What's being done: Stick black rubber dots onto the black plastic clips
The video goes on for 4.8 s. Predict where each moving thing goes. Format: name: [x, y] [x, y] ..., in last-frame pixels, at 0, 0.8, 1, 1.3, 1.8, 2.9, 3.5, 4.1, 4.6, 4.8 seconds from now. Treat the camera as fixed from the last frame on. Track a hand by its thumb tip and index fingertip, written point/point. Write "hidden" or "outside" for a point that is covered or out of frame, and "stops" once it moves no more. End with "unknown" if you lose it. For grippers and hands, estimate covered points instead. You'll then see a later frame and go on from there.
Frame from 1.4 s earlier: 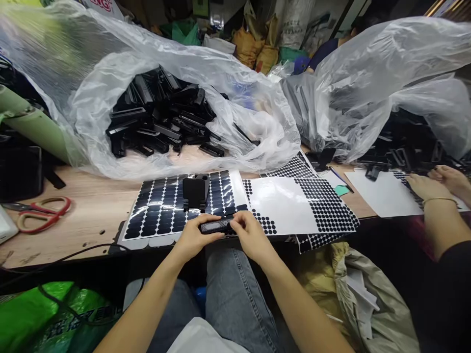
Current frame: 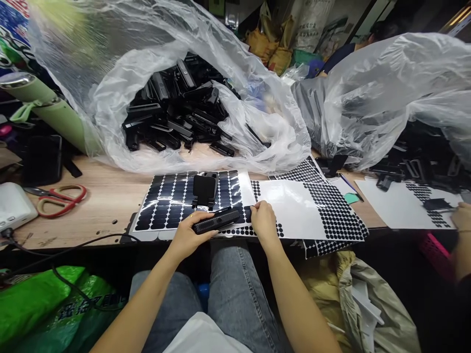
black plastic clip: [217, 222] [209, 228] [208, 228] [209, 228] hidden hidden hidden hidden hidden hidden
bunch of black plastic clips: hidden hidden hidden hidden hidden [169, 132] [158, 123] [223, 195] [221, 183] [221, 183]
black plastic clip: hidden hidden hidden hidden hidden hidden hidden hidden [224, 203] [231, 215]
right hand: [255, 207]/[254, 208] [214, 224]/[214, 229] [214, 224]/[214, 229] [215, 224]/[213, 230] [211, 231]/[224, 220] unknown

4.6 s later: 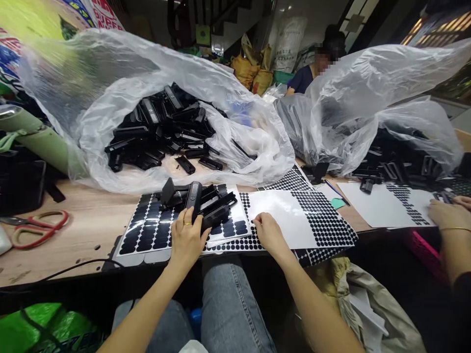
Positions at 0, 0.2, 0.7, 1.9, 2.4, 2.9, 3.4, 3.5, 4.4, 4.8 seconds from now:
black plastic clip: [213, 219] [220, 231] [214, 235] [204, 219] [210, 228] stops
left hand: [209, 227]/[206, 217] [212, 236]/[213, 229] [218, 238]/[216, 227] [207, 225]/[202, 214] [210, 233]/[206, 223] stops
right hand: [255, 218]/[254, 223] [234, 219]/[234, 223] [226, 227]/[227, 232] [254, 206]/[254, 207] [241, 224]/[246, 222] [244, 223]/[245, 223] [243, 220]/[243, 225] [241, 220]/[241, 225] [231, 222]/[231, 226] [231, 222]/[231, 226]

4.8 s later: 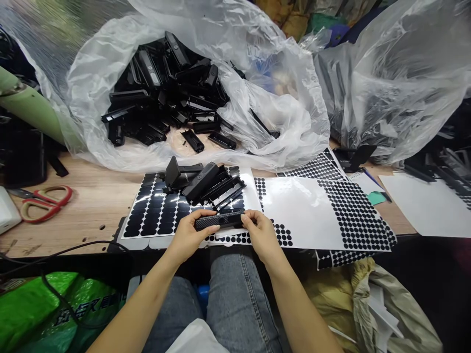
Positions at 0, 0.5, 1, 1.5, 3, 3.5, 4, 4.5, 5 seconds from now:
black plastic clip: [219, 222] [219, 221] [219, 221] [219, 221] [219, 221] [219, 220] [219, 222] [219, 222] [213, 200]
right hand: [243, 214]/[243, 217] [244, 214]/[243, 218] [244, 214]/[243, 218] [244, 214]/[243, 218] [243, 215]/[243, 219] [245, 214]/[243, 217] [243, 215]/[242, 219] [241, 214]/[243, 220] [256, 213]/[254, 213]

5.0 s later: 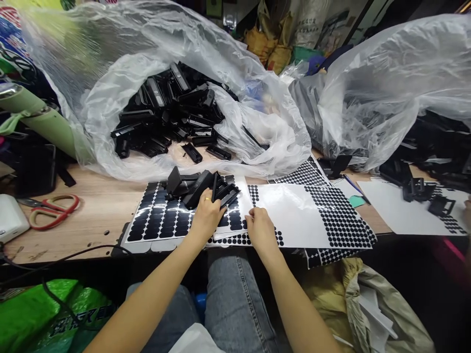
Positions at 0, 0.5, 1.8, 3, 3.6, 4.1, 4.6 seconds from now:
black plastic clip: [211, 204] [216, 230] [210, 230] [217, 240] [217, 243] hidden hidden
black plastic clip: [216, 186] [217, 220] [210, 220] [217, 233] [217, 236] hidden hidden
left hand: [226, 205]/[225, 203] [209, 217]/[209, 219] [200, 218]/[201, 218] [213, 227]/[210, 230] [214, 227]/[211, 232] unknown
right hand: [250, 215]/[248, 216] [260, 197]/[259, 199] [247, 222]/[252, 222] [241, 230]/[245, 238] [242, 231]/[244, 237] [235, 232]/[245, 225] [229, 246]/[239, 239]

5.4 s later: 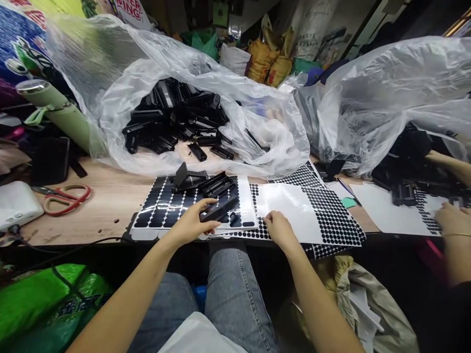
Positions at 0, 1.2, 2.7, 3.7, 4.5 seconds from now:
black plastic clip: [220, 210] [217, 217] [227, 222] [207, 188] [223, 221]
black plastic clip: [213, 181] [213, 181] [213, 181] [215, 182] [222, 214]
left hand: [220, 220]/[218, 202] [220, 225]/[224, 212] [225, 228]/[229, 215] [215, 203]/[220, 195] [221, 204]/[219, 209]
right hand: [266, 217]/[266, 221] [229, 213]/[229, 215] [246, 217]/[247, 221] [262, 204]/[264, 205] [244, 205]/[244, 210]

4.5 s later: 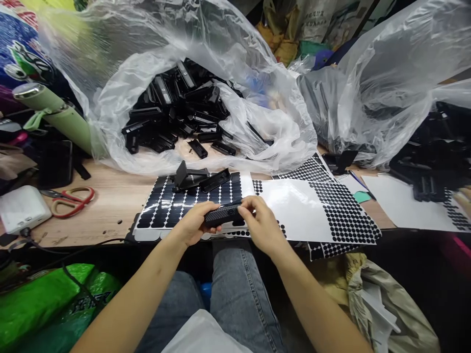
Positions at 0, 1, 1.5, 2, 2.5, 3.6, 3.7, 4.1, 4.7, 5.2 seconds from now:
black plastic clip: [224, 222] [220, 209] [215, 208] [214, 213] [214, 215] [216, 218] [216, 218] [211, 222] [22, 274] hidden
black plastic clip: [224, 214] [221, 217] [218, 215] [216, 222] [217, 224] [216, 227] [217, 227] [214, 230] [119, 243] hidden
left hand: [222, 204]/[220, 209] [215, 208]/[211, 215] [208, 207]/[207, 212] [206, 211]/[204, 218] [208, 214]/[204, 222] [210, 217]/[204, 227] [210, 217]/[204, 228] [203, 222]/[203, 230] [24, 325]/[42, 335] unknown

